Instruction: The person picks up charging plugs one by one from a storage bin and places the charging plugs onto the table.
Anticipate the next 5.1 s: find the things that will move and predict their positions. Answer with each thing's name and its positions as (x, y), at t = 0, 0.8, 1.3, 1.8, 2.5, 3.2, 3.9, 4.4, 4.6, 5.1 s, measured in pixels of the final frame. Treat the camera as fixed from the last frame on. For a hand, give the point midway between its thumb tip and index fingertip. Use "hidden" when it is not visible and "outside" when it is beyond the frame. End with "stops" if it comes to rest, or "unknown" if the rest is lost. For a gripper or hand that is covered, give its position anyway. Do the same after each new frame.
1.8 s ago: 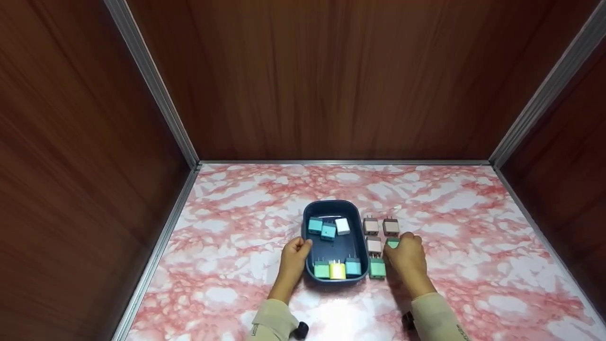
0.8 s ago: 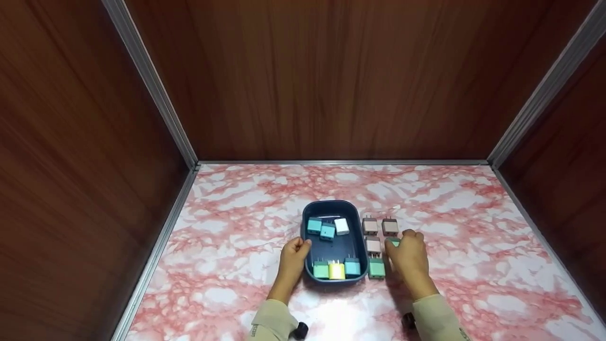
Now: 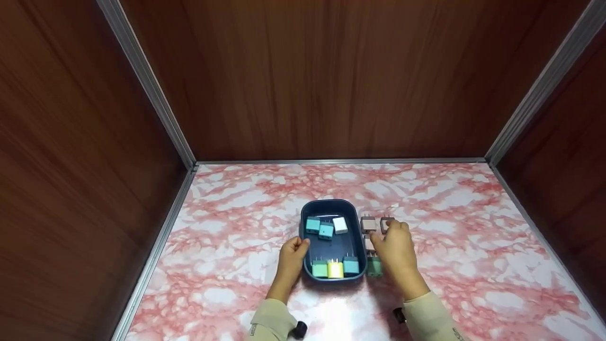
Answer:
green charging plug: (320, 269) (320, 269) (320, 269) (320, 269) (316, 263) (313, 252) stops
right hand: (384, 225) (354, 236) (335, 245) (326, 260) (324, 255) (321, 248) stops

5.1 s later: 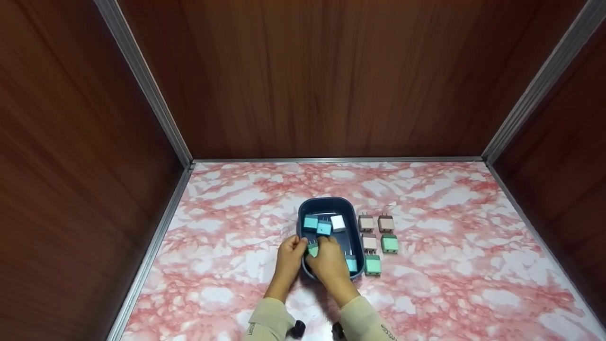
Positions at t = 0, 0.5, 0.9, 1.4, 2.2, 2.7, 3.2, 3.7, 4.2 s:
green charging plug: (313, 250) (315, 249) (317, 246) (326, 246) (340, 249) (349, 250) (360, 252) (375, 255) (389, 257)
right hand: (318, 246) (319, 243) (320, 240) (329, 239) (344, 241) (352, 243) (363, 245) (379, 247) (393, 249)

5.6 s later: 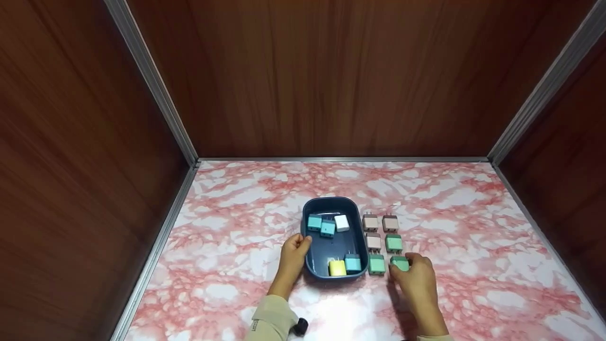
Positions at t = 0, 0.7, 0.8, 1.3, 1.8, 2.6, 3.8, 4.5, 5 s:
right hand: (405, 257) (403, 257) (403, 257) (402, 257) (402, 257) (407, 254) (380, 240) (361, 244) (349, 250)

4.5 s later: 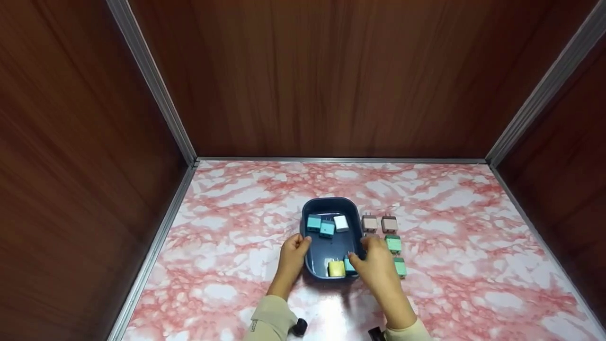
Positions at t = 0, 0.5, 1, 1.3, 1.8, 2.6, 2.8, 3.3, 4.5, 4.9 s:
yellow charging plug: (336, 268) (336, 268) (332, 269) (333, 267) (333, 265) (328, 265) (327, 265) (326, 264) (322, 263) (323, 260)
right hand: (360, 245) (348, 250) (341, 257) (340, 263) (340, 263) (337, 262) (336, 262) (335, 261) (330, 261) (330, 262)

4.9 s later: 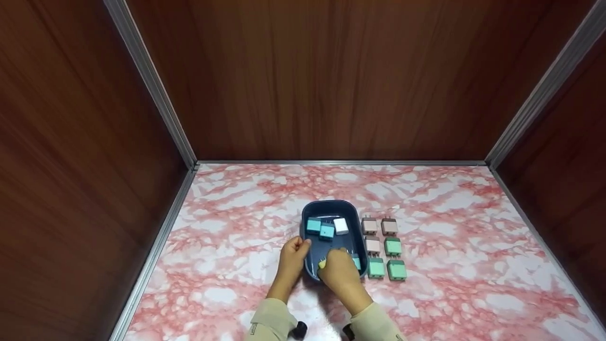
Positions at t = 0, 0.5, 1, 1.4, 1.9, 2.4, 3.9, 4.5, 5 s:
yellow charging plug: (323, 263) (323, 261) (329, 258) (335, 255) (343, 252) (353, 247) (389, 225) (401, 219) (406, 218)
right hand: (330, 265) (331, 260) (335, 257) (340, 253) (347, 249) (359, 243) (392, 222) (405, 213) (411, 214)

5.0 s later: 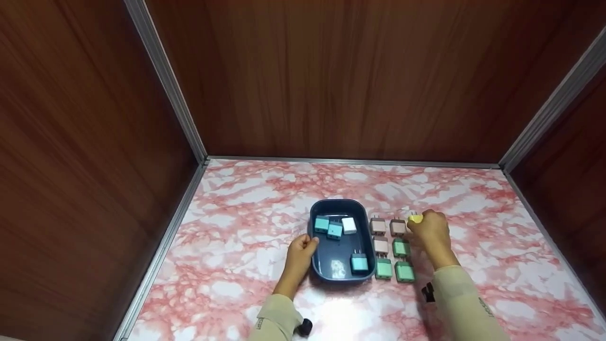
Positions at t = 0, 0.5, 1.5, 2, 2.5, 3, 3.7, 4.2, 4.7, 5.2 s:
right hand: (421, 216) (419, 220) (419, 225) (421, 221) (425, 216) (416, 212) (404, 214) (388, 232) (369, 240) (360, 247)

